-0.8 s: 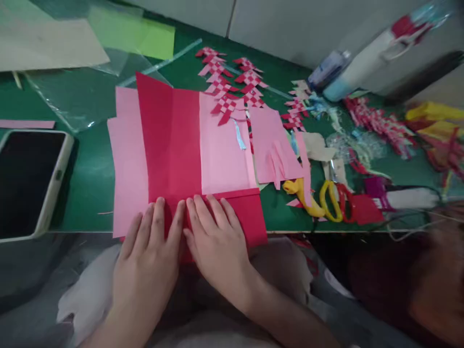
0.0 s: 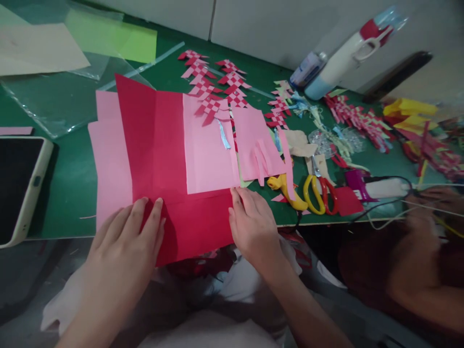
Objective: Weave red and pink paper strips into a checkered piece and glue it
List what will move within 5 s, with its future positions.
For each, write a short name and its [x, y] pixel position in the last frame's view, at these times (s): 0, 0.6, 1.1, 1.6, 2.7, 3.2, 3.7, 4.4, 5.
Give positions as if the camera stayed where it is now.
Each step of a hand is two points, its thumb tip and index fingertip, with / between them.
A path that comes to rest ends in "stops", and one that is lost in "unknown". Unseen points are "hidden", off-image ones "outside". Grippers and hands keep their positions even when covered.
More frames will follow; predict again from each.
red paper sheet with a narrow folded edge: [188, 230] [188, 238] outside outside outside outside outside outside outside
left hand: [162, 229]/[162, 199] [154, 230]/[151, 217] outside/[163, 282] outside outside outside outside outside outside
right hand: [232, 207]/[231, 189] [188, 226]/[175, 205] outside/[172, 277] outside outside outside/[257, 297] [283, 304]/[263, 283] [297, 316]/[286, 315] outside/[215, 343]

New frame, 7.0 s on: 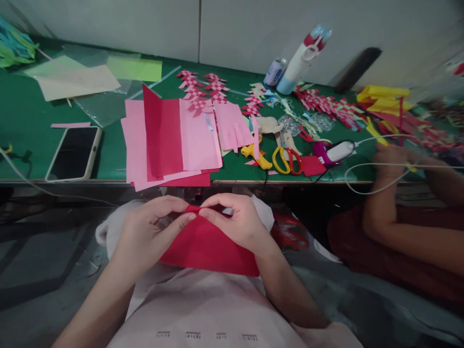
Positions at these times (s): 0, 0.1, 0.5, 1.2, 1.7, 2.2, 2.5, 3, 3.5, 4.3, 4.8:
red paper sheet with a narrow folded edge: [207, 244] [211, 238] [215, 234] [219, 231] [221, 221] [223, 219] [222, 220] [218, 223] [214, 229] [205, 237] [203, 236]
left hand: [191, 214]/[189, 212] [192, 215]/[191, 209] [185, 214]/[190, 213] [181, 217]/[185, 217] [188, 216]/[191, 214] [185, 215]/[188, 209] [188, 216]/[192, 210] [183, 217]/[189, 214] [181, 216]/[183, 215] [180, 220]/[180, 223] [178, 221]/[180, 222]
right hand: [200, 210]/[198, 211] [201, 211]/[197, 213] [198, 215]/[195, 213] [196, 218]/[190, 223] [198, 212]/[194, 211] [205, 211]/[201, 213] [201, 213]/[198, 215] [206, 216]/[203, 211] [204, 218]/[201, 220] [207, 221]/[202, 222] [207, 221]/[202, 224]

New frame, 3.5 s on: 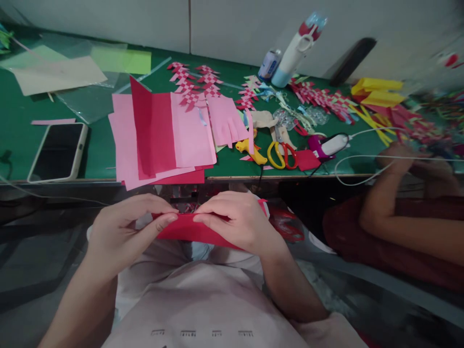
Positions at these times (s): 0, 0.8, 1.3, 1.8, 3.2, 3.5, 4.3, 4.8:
red paper sheet with a narrow folded edge: [207, 227] [198, 236] [196, 234] [195, 234] [187, 234] [186, 235] [180, 233] [178, 235]
left hand: [172, 215]/[174, 215] [172, 219]/[172, 222] [170, 220]/[172, 221] [182, 219]/[186, 223] [184, 222]/[189, 225] [187, 221]/[193, 225] [190, 220]/[191, 224] [187, 222]/[192, 227]

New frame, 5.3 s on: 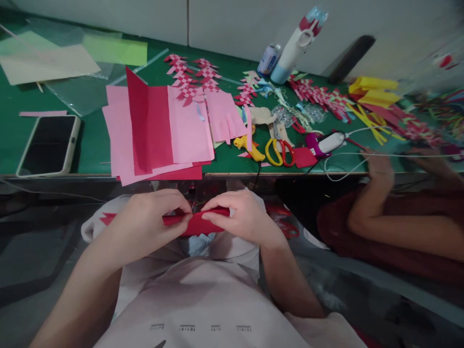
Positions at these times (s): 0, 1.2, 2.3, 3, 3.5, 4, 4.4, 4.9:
red paper sheet with a narrow folded edge: [168, 226] [162, 226] [156, 228] [162, 232] [182, 231] [182, 236] [184, 240] [193, 230]
left hand: [184, 216]/[190, 218] [187, 214]/[190, 217] [195, 212]/[196, 215] [194, 209]/[195, 212] [196, 199]/[195, 203] [198, 201]/[195, 208] [199, 204]/[199, 209] [197, 206]/[197, 211]
right hand: [204, 215]/[200, 213] [204, 213]/[202, 211] [204, 213]/[200, 211] [209, 200]/[203, 207] [204, 200]/[202, 202] [205, 199]/[202, 203] [205, 198]/[202, 202] [217, 190]/[214, 194]

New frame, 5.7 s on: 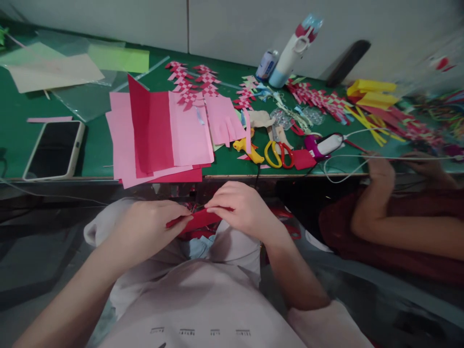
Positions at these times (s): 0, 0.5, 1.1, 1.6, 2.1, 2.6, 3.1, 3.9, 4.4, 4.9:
red paper sheet with a narrow folded edge: [193, 221] [194, 220] [197, 219] [202, 214] [206, 223] [209, 221] [214, 220] [191, 216] [185, 213] [169, 199]
left hand: [186, 216]/[188, 219] [183, 215]/[187, 216] [185, 214]/[187, 215] [183, 213]/[187, 214] [186, 212]/[190, 215] [184, 214]/[187, 214] [175, 214]/[177, 214] [142, 204]/[141, 204] [133, 200]/[130, 198] [135, 167]/[132, 164]
right hand: [208, 208]/[205, 211] [209, 205]/[205, 212] [205, 205]/[202, 214] [202, 206]/[199, 214] [199, 209]/[200, 215] [204, 209]/[206, 215] [210, 205]/[210, 213] [230, 195]/[229, 199] [236, 188]/[234, 192] [222, 196]/[221, 200]

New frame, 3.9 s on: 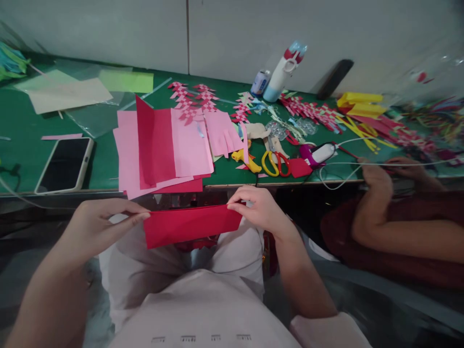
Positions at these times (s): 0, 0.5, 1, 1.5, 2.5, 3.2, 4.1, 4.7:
red paper sheet with a narrow folded edge: [193, 225] [187, 223] [172, 210] [181, 225] [196, 212] [203, 210] [204, 211] [184, 219]
left hand: [147, 214]/[146, 214] [139, 210]/[136, 208] [142, 179]/[138, 176] [177, 188]/[179, 189] [186, 187]/[181, 190] [180, 191]/[185, 190] [178, 200]/[179, 196] [154, 198]/[155, 193]
right hand: [230, 204]/[229, 208] [235, 197]/[234, 201] [222, 205]/[222, 209] [179, 192]/[180, 182] [187, 189]/[189, 175] [195, 188]/[187, 186] [192, 201]/[184, 200] [213, 202]/[214, 203]

